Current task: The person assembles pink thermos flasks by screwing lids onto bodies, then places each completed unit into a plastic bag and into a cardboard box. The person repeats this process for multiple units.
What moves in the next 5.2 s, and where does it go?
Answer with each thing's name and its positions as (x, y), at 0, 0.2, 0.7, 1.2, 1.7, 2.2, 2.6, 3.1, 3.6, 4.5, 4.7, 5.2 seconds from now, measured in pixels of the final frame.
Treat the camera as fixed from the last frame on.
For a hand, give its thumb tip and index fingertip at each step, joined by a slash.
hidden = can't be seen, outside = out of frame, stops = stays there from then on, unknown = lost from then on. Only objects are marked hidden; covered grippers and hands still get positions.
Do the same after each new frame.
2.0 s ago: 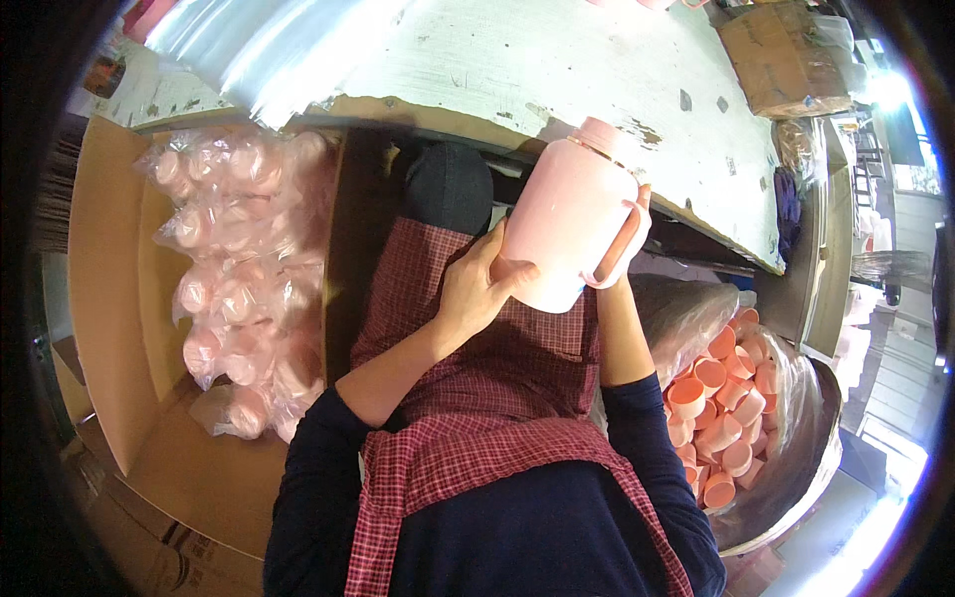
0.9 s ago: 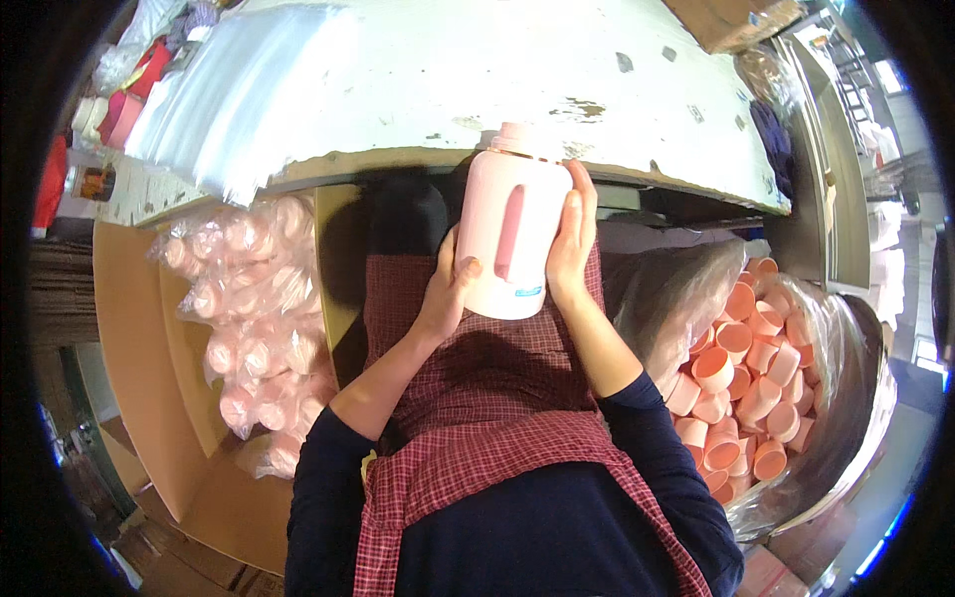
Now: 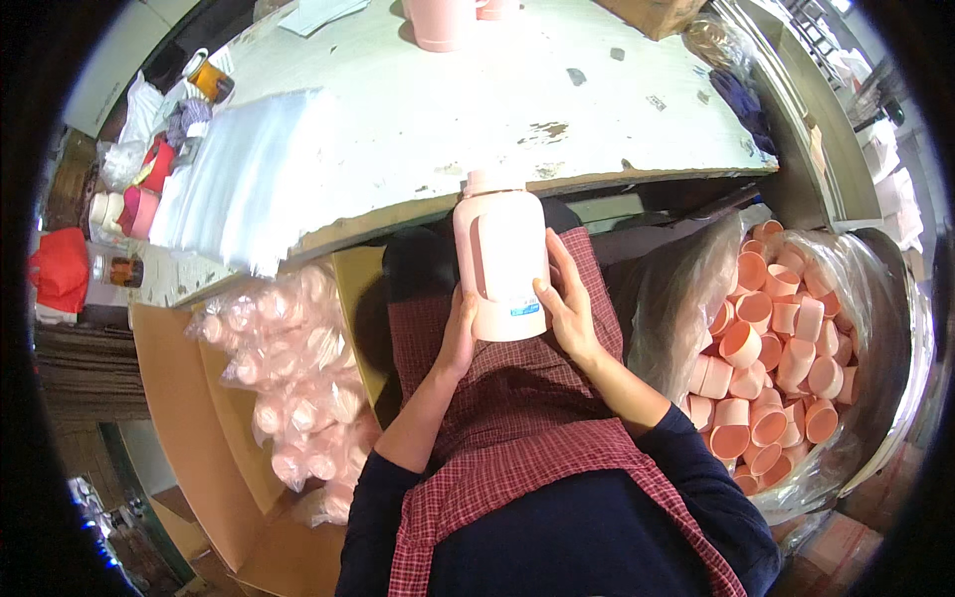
pink thermos flask with handle: (501, 260) (503, 269) (510, 336) (512, 338) (502, 357) (508, 345) (511, 344) (510, 345) (510, 360) (514, 359) (523, 361) (513, 361)
pink cup-shaped lid: hidden hidden hidden (780, 269) (478, 265) (479, 256) (485, 248) (482, 256) (477, 276) (490, 274) (502, 275) (485, 274)
left hand: (466, 294)/(474, 273) (470, 320)/(468, 289) (446, 252)/(468, 242) (452, 260)/(475, 244) (429, 252)/(465, 221) (478, 257)/(490, 245) (478, 257)/(490, 253) (492, 256)/(496, 222) (525, 280)/(504, 219) (528, 273)/(509, 219) (532, 278)/(519, 221) (523, 275)/(515, 225)
right hand: (535, 281)/(551, 237) (549, 280)/(549, 250) (612, 277)/(622, 248) (761, 266)/(766, 263) (506, 209)/(486, 221) (523, 242)/(503, 243) (519, 248)/(503, 248) (528, 257)/(496, 217) (513, 256)/(503, 233) (504, 256)/(505, 238) (508, 248)/(527, 225) (504, 258)/(509, 222)

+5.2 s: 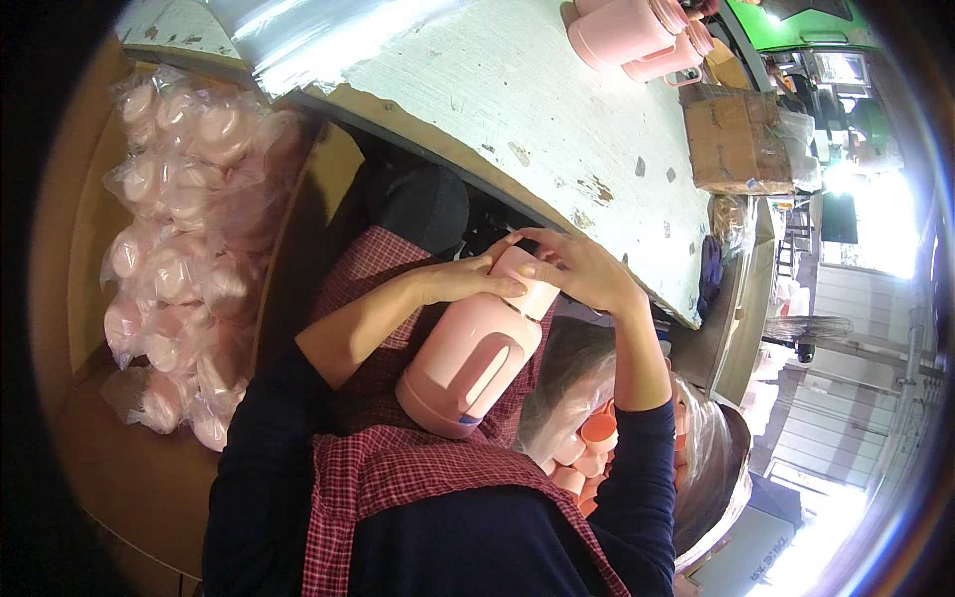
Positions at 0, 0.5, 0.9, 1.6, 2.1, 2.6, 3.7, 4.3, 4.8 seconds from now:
pink thermos flask with handle: (470, 363) (469, 363) (471, 356) (466, 345) (459, 352) (459, 352) (434, 337) (436, 343) (467, 337)
pink cup-shaped lid: (527, 282) (524, 284) (518, 273) (538, 271) (545, 294) (545, 294) (490, 262) (487, 263) (494, 260)
clear plastic bag: hidden hidden hidden outside (432, 107) (506, 174) (429, 287) (438, 293) (476, 292)
left hand: (523, 292)/(519, 237) (519, 297)/(521, 239) (514, 284)/(504, 239) (362, 15)/(352, 7) (442, 174)/(440, 182) (459, 210)/(478, 225) (338, 340)/(342, 311) (354, 322)/(357, 306) (473, 301)/(483, 295)
right hand: (522, 269)/(528, 235) (510, 255)/(510, 228) (506, 235)/(504, 228) (519, 224)/(466, 217) (484, 214)/(463, 199) (534, 251)/(520, 255) (471, 392)/(475, 378) (481, 373)/(474, 386) (510, 355)/(510, 352)

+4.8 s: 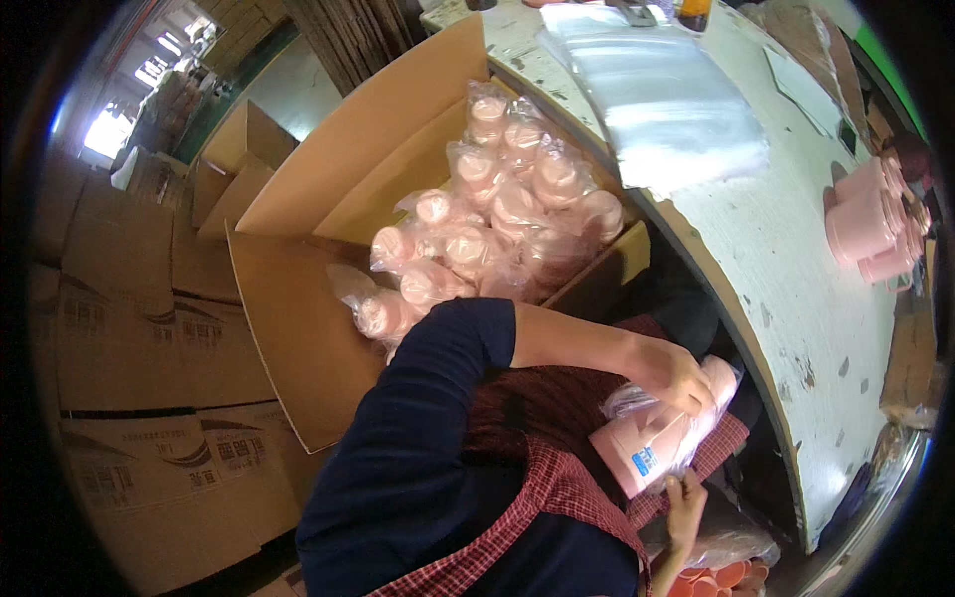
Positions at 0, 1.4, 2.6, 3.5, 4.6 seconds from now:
pink thermos flask with handle: (657, 436) (358, 255) (367, 267) hidden hidden
pink cup-shaped lid: (715, 381) (338, 231) (347, 245) hidden hidden
clear plastic bag: (683, 407) (354, 244) (360, 256) hidden hidden
pink thermos flask with handle: (862, 227) (862, 227) (862, 227) (862, 227) (847, 245)
left hand: (681, 408)/(690, 408) (349, 253)/(333, 230) (388, 274)/(388, 271) (467, 224)/(473, 214) (848, 238)/(866, 222)
right hand: (671, 476)/(672, 474) (666, 389)/(666, 380) (650, 374)/(650, 367) (629, 402)/(631, 393) (607, 387)/(609, 376)

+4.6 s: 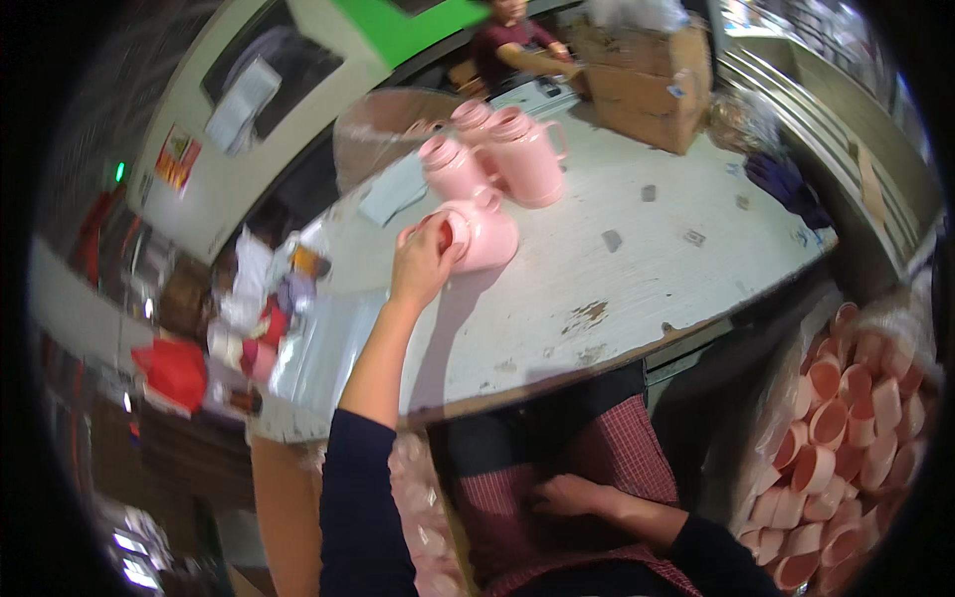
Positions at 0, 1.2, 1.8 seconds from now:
pink thermos flask with handle: (477, 237) (490, 307) (479, 308)
pink thermos flask with handle: (527, 158) (527, 158) (538, 180)
left hand: (460, 247)/(449, 217) (482, 246)/(485, 232) (477, 249)/(470, 242)
right hand: (535, 508)/(535, 499) (531, 204)/(527, 183) (552, 184)/(559, 183)

